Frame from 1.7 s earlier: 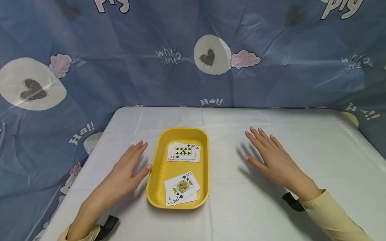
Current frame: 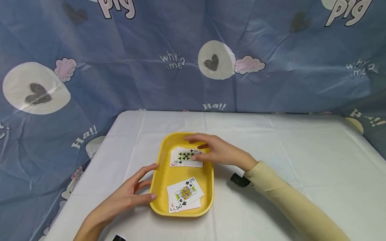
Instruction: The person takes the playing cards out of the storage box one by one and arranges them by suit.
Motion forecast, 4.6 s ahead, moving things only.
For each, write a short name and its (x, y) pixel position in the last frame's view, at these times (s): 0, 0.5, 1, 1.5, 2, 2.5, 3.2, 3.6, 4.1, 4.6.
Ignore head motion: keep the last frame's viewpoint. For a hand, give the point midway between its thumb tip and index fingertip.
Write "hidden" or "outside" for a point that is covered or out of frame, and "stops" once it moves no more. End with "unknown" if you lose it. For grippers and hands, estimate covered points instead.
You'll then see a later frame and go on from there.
nine of clubs card: (186, 157) (185, 157) (184, 159) (182, 166) (179, 163) (176, 152) (199, 135) (226, 139) (230, 154) (231, 156)
right hand: (184, 149) (173, 150) (173, 153) (174, 164) (173, 160) (169, 142) (198, 126) (225, 132) (228, 147) (228, 144)

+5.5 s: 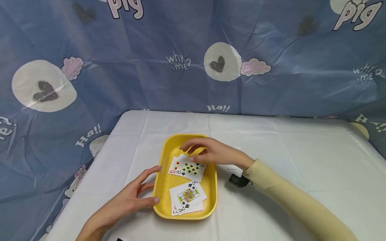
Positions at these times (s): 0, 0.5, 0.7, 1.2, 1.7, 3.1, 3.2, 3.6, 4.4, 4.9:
eight of spades card: (191, 168) (191, 168) (190, 169) (185, 168) (184, 165) (192, 131) (196, 129) (220, 129) (258, 153) (257, 156)
right hand: (182, 155) (179, 162) (178, 165) (175, 166) (174, 163) (191, 123) (195, 122) (219, 122) (253, 145) (252, 150)

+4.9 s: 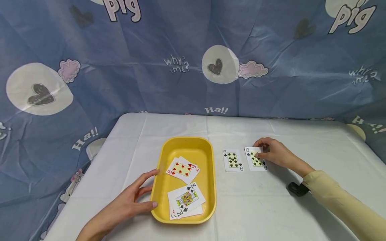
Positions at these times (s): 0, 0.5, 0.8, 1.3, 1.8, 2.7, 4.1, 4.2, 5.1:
six of hearts card: (182, 169) (182, 169) (182, 169) (182, 169) (182, 169) (180, 171) (179, 134) (182, 132) (234, 135)
right hand: (250, 152) (244, 148) (231, 149) (196, 157) (175, 161) (174, 169) (178, 128) (181, 126) (233, 127)

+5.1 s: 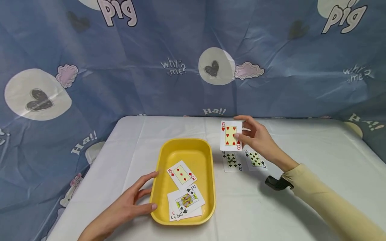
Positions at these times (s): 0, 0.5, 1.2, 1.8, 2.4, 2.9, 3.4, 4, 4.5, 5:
six of hearts card: (231, 135) (263, 143) (279, 159) stops
three of diamonds card: (182, 175) (182, 175) (182, 175) (182, 175) (182, 175) (182, 175) (182, 175) (180, 173) (178, 176) (175, 163)
right hand: (230, 128) (263, 136) (277, 152) (276, 146) (249, 142) (211, 153) (180, 160) (177, 170) (174, 173) (169, 155)

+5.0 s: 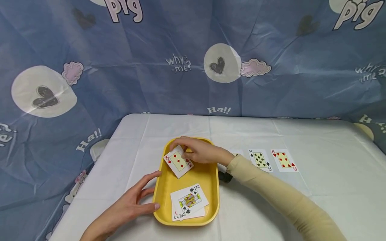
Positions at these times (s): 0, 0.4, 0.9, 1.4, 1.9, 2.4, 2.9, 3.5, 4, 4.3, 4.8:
three of diamonds card: (179, 161) (178, 146) (184, 138) (204, 138) (230, 136) (263, 141) (298, 149) (307, 158) stops
right hand: (173, 154) (175, 137) (185, 129) (203, 130) (231, 127) (264, 131) (296, 140) (303, 151) (295, 144) (271, 147) (222, 159)

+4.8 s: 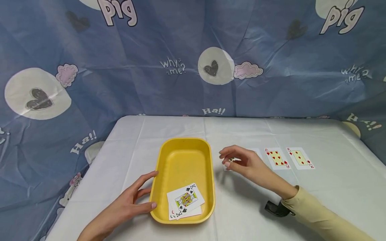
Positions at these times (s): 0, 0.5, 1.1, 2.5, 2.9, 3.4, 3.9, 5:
king of spades card: (186, 199) (186, 199) (186, 203) (177, 155) (195, 147) (234, 155) (258, 175) (266, 189)
right hand: (218, 160) (178, 186) (174, 202) (175, 146) (196, 139) (234, 147) (255, 166) (247, 167)

